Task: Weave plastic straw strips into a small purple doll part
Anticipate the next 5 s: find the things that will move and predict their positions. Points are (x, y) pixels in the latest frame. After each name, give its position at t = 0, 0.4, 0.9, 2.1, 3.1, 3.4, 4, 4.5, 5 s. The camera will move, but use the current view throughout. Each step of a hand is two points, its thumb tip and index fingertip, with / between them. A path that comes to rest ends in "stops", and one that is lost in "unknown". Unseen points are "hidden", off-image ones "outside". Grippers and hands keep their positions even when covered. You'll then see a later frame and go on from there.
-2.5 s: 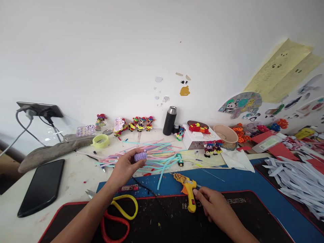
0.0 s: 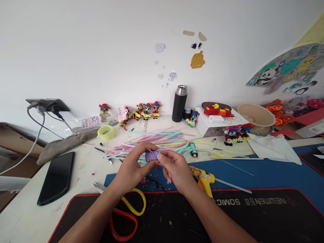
right hand: (157, 153)/(157, 160) (158, 152)/(158, 161) (159, 152)/(158, 162) (159, 152)/(157, 161) (161, 150)/(163, 164) (160, 151)/(159, 162) stops

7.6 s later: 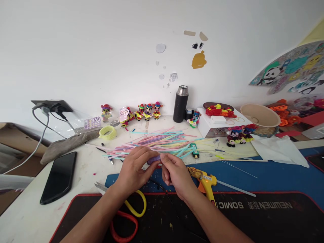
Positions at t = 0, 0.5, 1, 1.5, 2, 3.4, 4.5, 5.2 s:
left hand: (158, 159)/(160, 157) (158, 159)/(160, 157) (158, 160)/(160, 157) (158, 159)/(160, 157) (158, 159)/(160, 157) (154, 158)/(160, 151) (153, 159)/(161, 152) (153, 158)/(158, 150)
right hand: (160, 152)/(161, 165) (160, 152)/(161, 165) (160, 152)/(161, 165) (160, 152)/(161, 166) (160, 152)/(161, 166) (161, 151)/(161, 162) (161, 151)/(162, 166) (159, 151)/(156, 161)

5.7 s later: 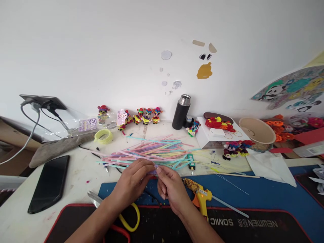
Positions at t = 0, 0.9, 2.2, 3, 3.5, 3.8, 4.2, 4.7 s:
left hand: (151, 171)/(157, 170) (151, 173)/(157, 171) (153, 175)/(159, 172) (154, 171)/(153, 165) stops
right hand: (157, 166)/(153, 174) (157, 167)/(155, 176) (158, 169)/(161, 181) (161, 166)/(162, 180) (159, 167)/(156, 165) stops

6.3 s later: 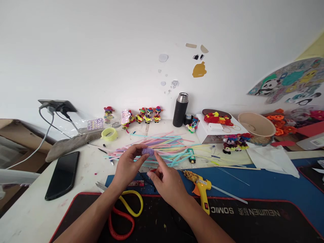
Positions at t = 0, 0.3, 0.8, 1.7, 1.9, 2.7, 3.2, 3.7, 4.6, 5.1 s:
small purple woven doll part: (148, 153) (146, 150) (149, 152) (152, 155) (154, 159) (156, 157) (154, 160) (154, 160) (156, 156) (156, 157)
left hand: (149, 153)/(147, 148) (147, 151)/(144, 145) (150, 154)/(147, 148) (150, 157)/(149, 151) (153, 161)/(152, 155) (154, 164)/(154, 150) (153, 163)/(155, 152) (152, 159)/(156, 155) (153, 157)/(150, 160) (152, 157)/(151, 160)
right hand: (149, 172)/(153, 151) (147, 175)/(146, 163) (150, 170)/(153, 152) (160, 156)/(154, 162) (159, 157)/(156, 164) (162, 156)/(165, 167) (161, 156)/(162, 170) (159, 157)/(155, 171) (160, 156)/(163, 170) (161, 157)/(163, 169)

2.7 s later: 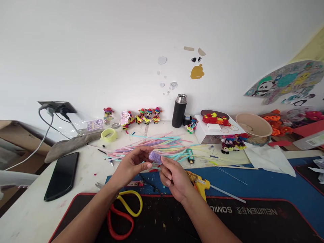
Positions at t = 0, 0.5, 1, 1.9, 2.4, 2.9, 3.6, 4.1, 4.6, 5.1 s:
left hand: (153, 164)/(153, 151) (152, 163)/(154, 152) (151, 159)/(155, 155) (152, 157)/(149, 160) (151, 157)/(150, 161) (134, 143)/(133, 153) (131, 146)/(134, 149) (134, 146)/(139, 149) (139, 146)/(140, 156) (148, 155)/(154, 148)
right hand: (161, 156)/(164, 167) (160, 156)/(161, 170) (158, 157)/(154, 171) (159, 156)/(162, 170) (160, 157)/(162, 169) (160, 157)/(162, 169) (159, 158)/(161, 170) (160, 157)/(158, 168) (159, 157)/(162, 170) (160, 156)/(158, 170)

